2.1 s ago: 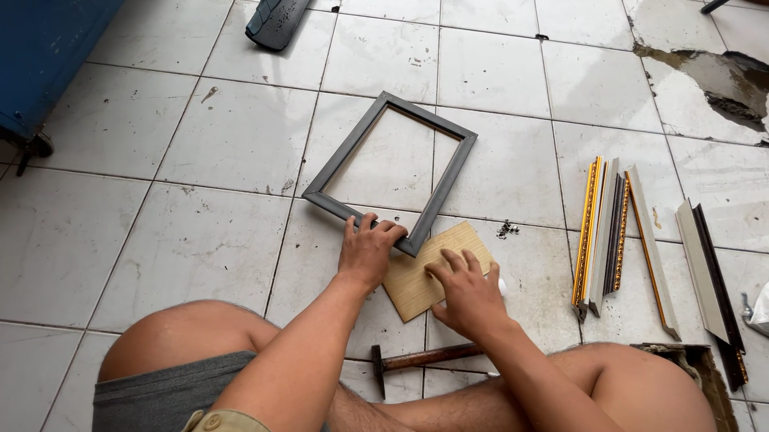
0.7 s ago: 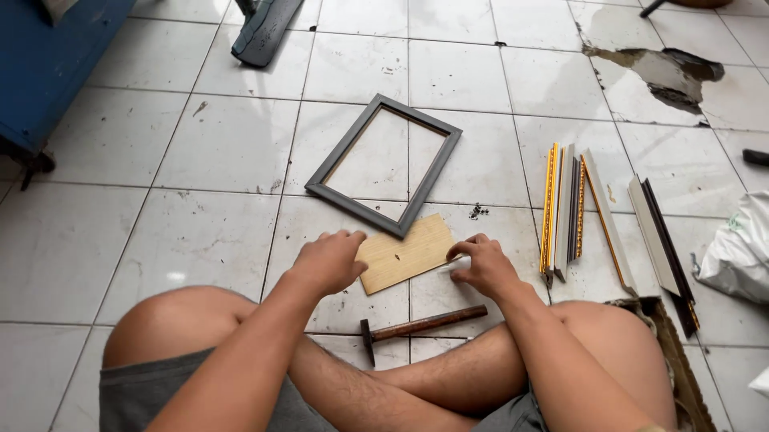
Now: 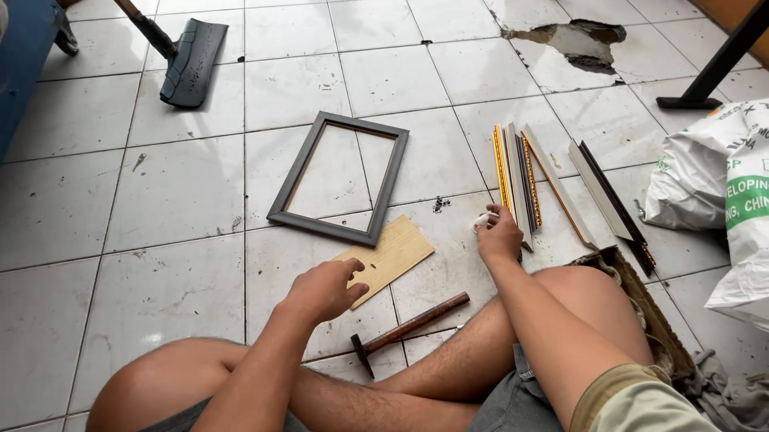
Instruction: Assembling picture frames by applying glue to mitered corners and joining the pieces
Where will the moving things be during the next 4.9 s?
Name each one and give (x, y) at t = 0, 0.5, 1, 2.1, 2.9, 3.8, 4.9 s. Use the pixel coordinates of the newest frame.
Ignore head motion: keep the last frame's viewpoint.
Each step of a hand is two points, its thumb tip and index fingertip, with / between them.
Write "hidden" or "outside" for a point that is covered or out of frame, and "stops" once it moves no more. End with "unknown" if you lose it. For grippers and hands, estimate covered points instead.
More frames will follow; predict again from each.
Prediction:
left hand: (359, 289)/(358, 272) (357, 274)/(360, 276) (364, 247)/(357, 275) (375, 281)/(363, 272) stops
right hand: (480, 230)/(488, 209) (510, 184)/(512, 170) (449, 204)/(448, 203) (374, 221)/(380, 219) (379, 229)/(365, 211) (377, 231)/(375, 227) (378, 237)/(373, 228)

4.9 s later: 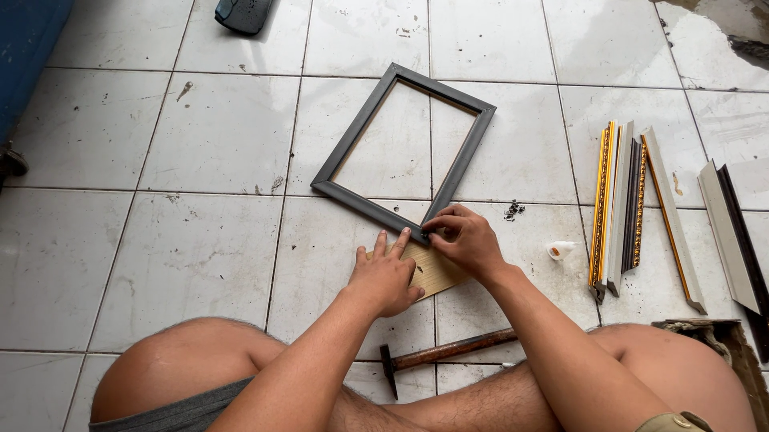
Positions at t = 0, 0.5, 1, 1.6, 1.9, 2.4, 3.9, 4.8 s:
gray picture frame: (404, 152) (404, 152) (405, 152) (404, 152) (404, 151) (404, 151) (394, 174) (394, 174)
wooden-handled hammer: (451, 349) (451, 349) (451, 349) (451, 349) (451, 349) (451, 349) (451, 349) (456, 287)
left hand: (420, 291)/(404, 276) (420, 291)/(406, 275) (421, 291)/(407, 276) (422, 292)/(407, 271) (422, 294)/(405, 269) (423, 293)/(406, 270) (396, 274)/(391, 277) (382, 277)/(374, 261)
right hand: (430, 239)/(425, 227) (433, 239)/(427, 230) (432, 240)/(432, 232) (434, 231)/(429, 223) (429, 233)/(425, 228) (429, 235)/(425, 230) (425, 304)/(437, 304) (444, 285)/(451, 274)

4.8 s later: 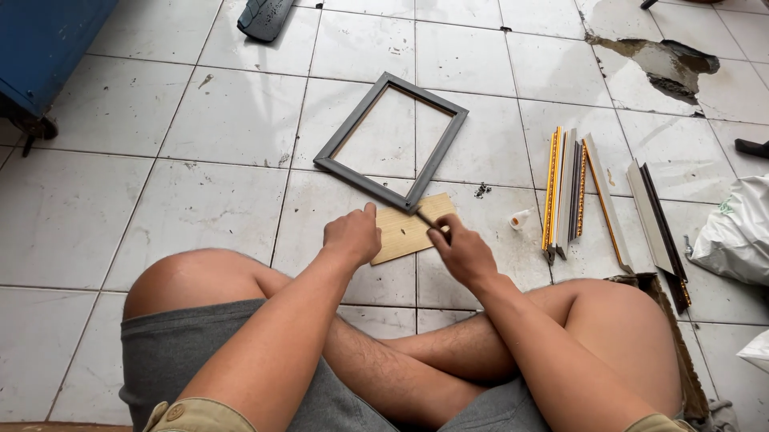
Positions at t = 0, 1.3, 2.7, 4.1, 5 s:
wooden-handled hammer: (442, 235) (444, 215) (444, 200) (444, 203) (438, 205)
left hand: (377, 232)/(370, 220) (424, 257)/(421, 226) (430, 272)/(403, 252) stops
right hand: (431, 235)/(437, 229) (439, 218)/(430, 190) (437, 206)/(435, 173) (436, 207)/(433, 175) (433, 209)/(426, 180)

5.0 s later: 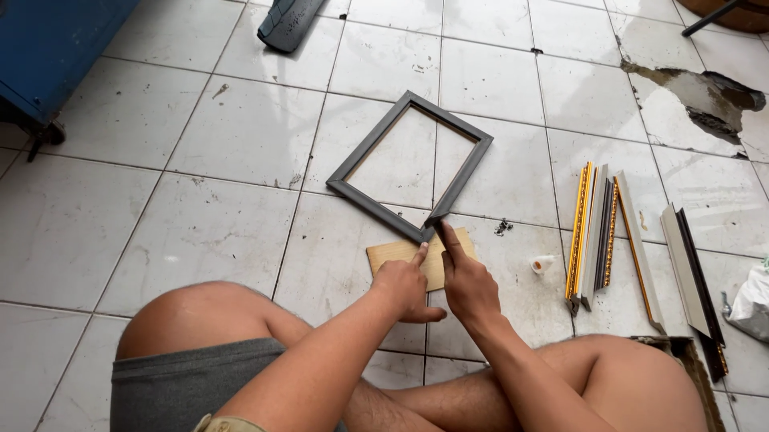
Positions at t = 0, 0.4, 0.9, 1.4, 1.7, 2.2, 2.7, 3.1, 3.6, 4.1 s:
gray picture frame: (410, 166) (409, 165) (410, 168) (411, 165) (413, 166) (415, 164) (407, 161) (380, 176) (411, 179) (395, 176)
wooden-handled hammer: (452, 250) (445, 250) (447, 251) (470, 251) (476, 282) (459, 301) (447, 297) stops
left hand: (439, 312)/(409, 289) (439, 313)/(410, 287) (439, 312)/(409, 289) (438, 307)/(415, 289) (411, 242)/(405, 242) (395, 244)/(404, 215) (425, 227)/(417, 215) (442, 225)/(418, 217) (390, 225)/(401, 216) (400, 224)/(386, 219)
right hand: (446, 255)/(441, 223) (441, 259)/(436, 228) (443, 255)/(438, 224) (459, 257)/(461, 252) (456, 288)/(461, 279) (430, 286)/(429, 279) (446, 221)/(438, 239) (418, 238)/(397, 264) (499, 199)/(486, 205) (494, 220)/(464, 232)

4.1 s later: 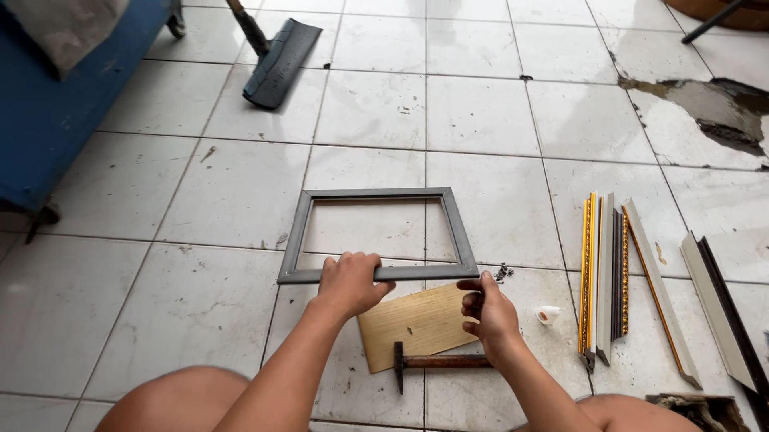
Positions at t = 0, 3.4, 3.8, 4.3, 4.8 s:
wooden-handled hammer: (457, 361) (457, 361) (457, 361) (428, 347) (430, 346)
left hand: (388, 285)/(373, 280) outside (297, 326)/(309, 312) (386, 355)/(393, 325) (391, 346)/(387, 321)

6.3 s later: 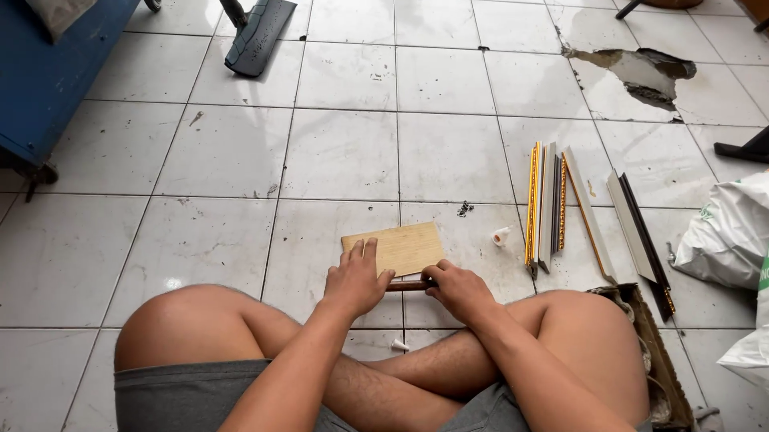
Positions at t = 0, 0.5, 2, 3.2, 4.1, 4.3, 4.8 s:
small plywood board: (393, 251) (394, 252) (416, 261) stops
wooden-handled hammer: (408, 286) (414, 348) stops
black and gold molding strip: (556, 204) (556, 204) (556, 204) (556, 178) (359, 185) (359, 187) (326, 190)
left hand: (385, 274)/(371, 244) (390, 309)/(382, 272) (410, 249)/(393, 273) (414, 299)/(409, 268) (402, 273)/(388, 258) (396, 267)/(402, 230) (397, 255)/(394, 217)
right hand: (430, 294)/(428, 280) (432, 283)/(429, 268) (469, 215)/(473, 234) (562, 203)/(564, 207) (405, 222)/(398, 205) (409, 214)/(404, 200) (503, 161)/(501, 151)

